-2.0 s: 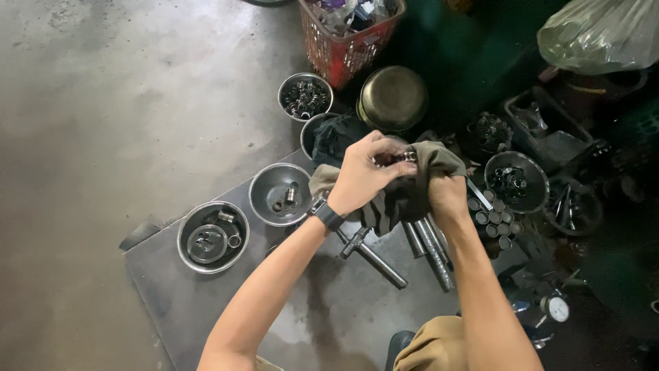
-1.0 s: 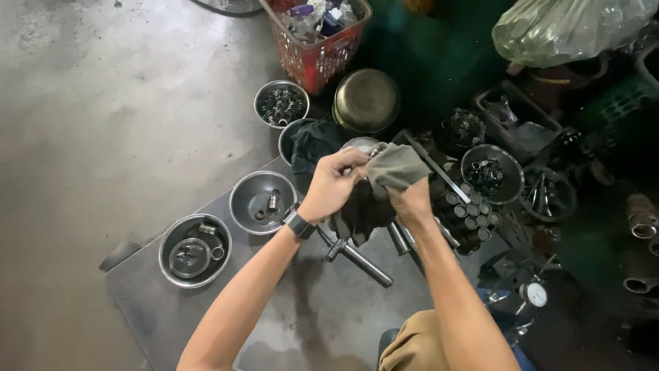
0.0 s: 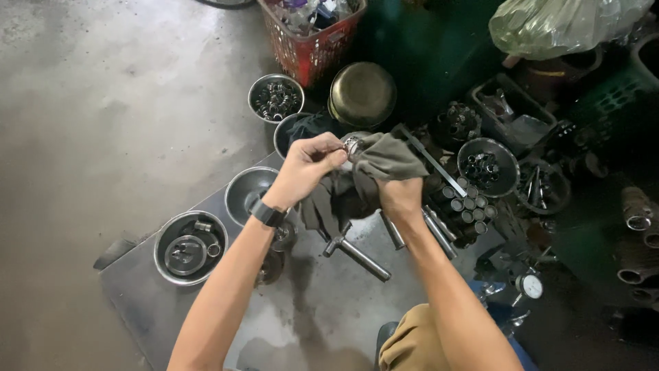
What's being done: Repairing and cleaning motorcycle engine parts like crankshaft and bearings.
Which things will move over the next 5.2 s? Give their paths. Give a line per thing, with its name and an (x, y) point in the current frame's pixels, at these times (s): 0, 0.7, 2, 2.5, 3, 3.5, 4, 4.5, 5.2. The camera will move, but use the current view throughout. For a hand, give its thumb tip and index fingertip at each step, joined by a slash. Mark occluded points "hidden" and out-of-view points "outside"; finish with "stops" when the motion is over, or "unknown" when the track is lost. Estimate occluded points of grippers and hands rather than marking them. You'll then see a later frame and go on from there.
small needle roller bearing: (351, 146) (355, 162) (361, 158) (365, 163) (346, 151) (356, 153) (357, 152) (360, 151) (360, 156)
olive-grey rag: (371, 173) (384, 170) (389, 171) (379, 181) (375, 176) (381, 176) (381, 174) (382, 174) (379, 179)
left hand: (345, 155)/(348, 157) (353, 169)/(357, 169) (357, 164)/(361, 162) (357, 173)/(357, 171) (340, 142)/(347, 149) (346, 154)/(354, 154) (348, 156)/(353, 156) (350, 159)/(354, 154) (358, 165)/(364, 145)
right hand: (362, 165)/(368, 158) (360, 178)/(368, 155) (368, 165)/(378, 152) (369, 170)/(372, 167) (344, 170)/(344, 161) (361, 175)/(367, 159) (363, 178)/(376, 149) (365, 173)/(375, 152) (378, 156)/(367, 153)

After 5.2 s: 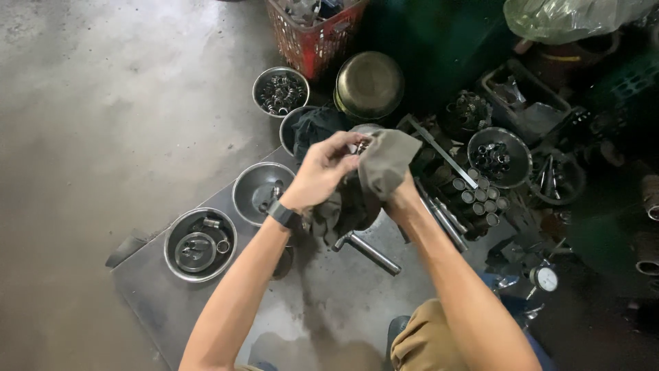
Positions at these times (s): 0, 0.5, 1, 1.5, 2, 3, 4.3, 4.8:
small needle roller bearing: (359, 147) (353, 145) (365, 142) (362, 148) (309, 106) (356, 143) (350, 219) (335, 200)
olive-grey rag: (379, 170) (378, 171) (373, 178) (374, 173) (347, 180) (424, 132) hidden hidden
left hand: (357, 156)/(363, 135) (356, 160)/(358, 130) (359, 151)/(362, 151) (363, 155)/(367, 156) (302, 117)/(307, 113) (380, 159)/(379, 141) (375, 235)/(373, 233) (341, 218)/(352, 217)
right hand: (378, 146)/(367, 144) (369, 161)/(371, 147) (378, 155)/(376, 150) (386, 149)/(370, 147) (340, 183)/(336, 172) (415, 151)/(422, 133) unknown

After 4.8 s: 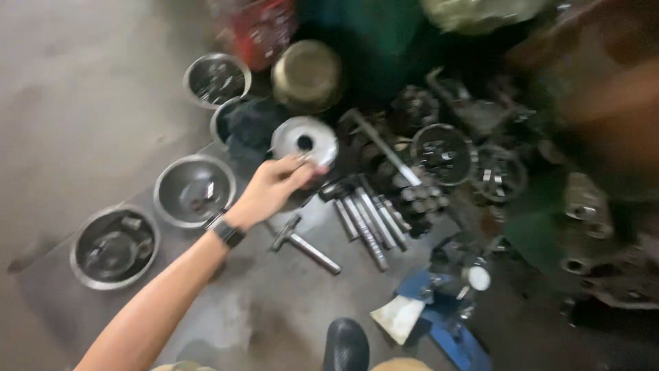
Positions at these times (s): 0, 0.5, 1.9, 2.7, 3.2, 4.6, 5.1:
small needle roller bearing: (305, 161) (276, 143) hidden (252, 161) stops
dark teal cloth: (253, 126) (253, 126) (240, 186) (239, 293) (237, 303) (226, 289) (210, 277)
crankshaft half with bronze-tinted disc: (256, 247) (256, 247) (256, 247) (256, 247) (198, 251) (213, 249) (213, 277)
left hand: (308, 170)/(320, 172) (259, 171)/(262, 161) (194, 243)/(173, 219) (214, 305)/(220, 308) (212, 319)/(219, 319) (167, 267)/(177, 259) (188, 280)/(199, 276)
right hand: (486, 124)/(483, 61) (285, 156)/(291, 139) (208, 117)/(200, 116) (252, 226)/(252, 218) (199, 241)/(204, 242) (238, 272)/(227, 266) (215, 255)/(215, 241)

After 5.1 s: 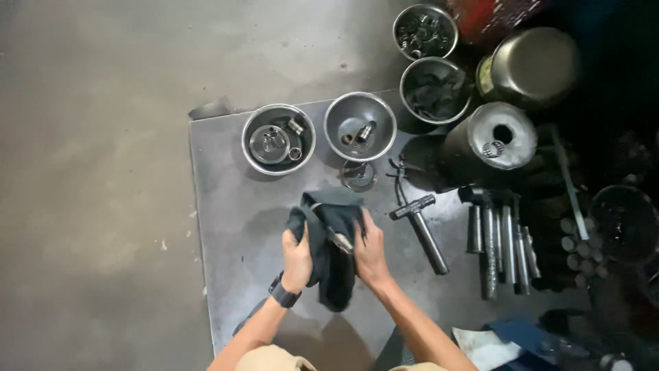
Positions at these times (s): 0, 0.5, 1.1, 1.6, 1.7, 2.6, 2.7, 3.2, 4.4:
dark teal cloth: (329, 232) (336, 234) (344, 238) (344, 262) (363, 240) (342, 235) (325, 233) (317, 210) (321, 201)
crankshaft half with bronze-tinted disc: (335, 235) (316, 214) (322, 237) (298, 221) (304, 227) (333, 228) (346, 226) (350, 240) (329, 226)
left hand: (312, 225)/(322, 225) (297, 237)/(302, 233) (296, 248)/(307, 250) (283, 229)/(288, 227) (291, 237)/(292, 231) (335, 247)/(321, 218) (337, 253)/(325, 226) (337, 251)/(330, 206) (340, 245)/(325, 201)
right hand: (349, 215)/(351, 199) (347, 221)/(349, 201) (334, 217)/(332, 204) (376, 263)/(371, 246) (411, 243)/(399, 233) (369, 255)/(366, 249) (353, 252)/(346, 244) (351, 240)/(350, 230) (338, 239)/(331, 228)

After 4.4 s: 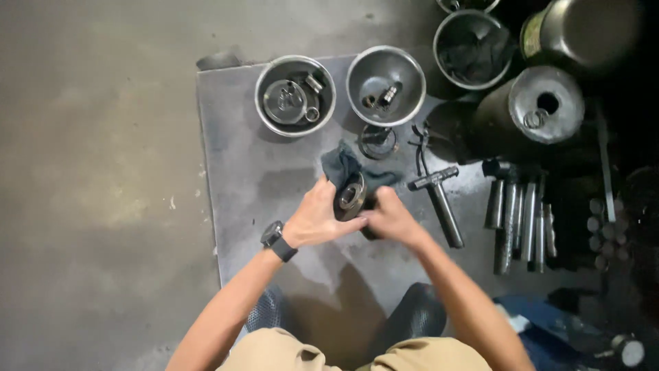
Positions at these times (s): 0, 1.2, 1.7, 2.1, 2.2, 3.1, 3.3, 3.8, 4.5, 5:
dark teal cloth: (345, 170) (318, 212) (379, 212) (346, 181) (353, 191) (353, 187) (368, 196) (342, 209) (353, 209) (387, 179)
crankshaft half with bronze-tinted disc: (351, 197) (350, 189) (338, 215) (330, 199) (341, 205) (326, 206) (324, 204) (325, 218) (352, 227) (350, 199)
left hand: (365, 220)/(352, 170) (306, 176)/(333, 186) (306, 190)/(329, 197) (326, 212)/(324, 202) (321, 200)/(330, 199) (318, 207)/(314, 203) (302, 199)/(307, 200) (319, 198)/(313, 214) (355, 226)/(348, 212) (314, 184)/(336, 189)
right hand: (358, 212)/(352, 200) (353, 214)/(349, 210) (396, 205)/(383, 199) (355, 208)/(341, 217) (360, 201)/(345, 206) (348, 225)/(353, 222) (375, 203)/(374, 205) (361, 242)/(351, 202) (372, 234)/(367, 213) (351, 239)/(379, 179)

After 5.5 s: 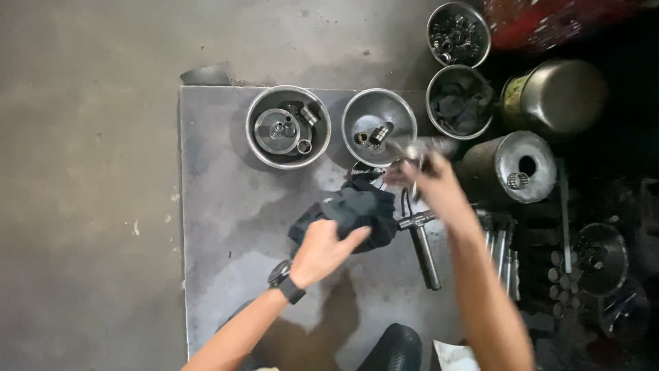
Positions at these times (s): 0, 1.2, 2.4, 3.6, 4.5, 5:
dark teal cloth: (352, 214) (342, 221) (350, 235) (376, 229) (355, 229) (350, 229)
crankshaft half with bronze-tinted disc: (414, 165) (384, 130) stops
crankshaft half with steel disc: (367, 173) (367, 173) (394, 195) (285, 175) (334, 255) (346, 253)
left hand: (366, 229)/(355, 230) (286, 230)/(289, 231) (309, 236)/(313, 223) (278, 188)/(296, 175) (323, 248)/(330, 248) (338, 246)/(346, 238)
right hand: (411, 166)/(399, 154) (377, 229)/(382, 215) (412, 193)/(412, 192) (459, 224)/(432, 215) (370, 218)/(362, 215) (371, 215)/(366, 214)

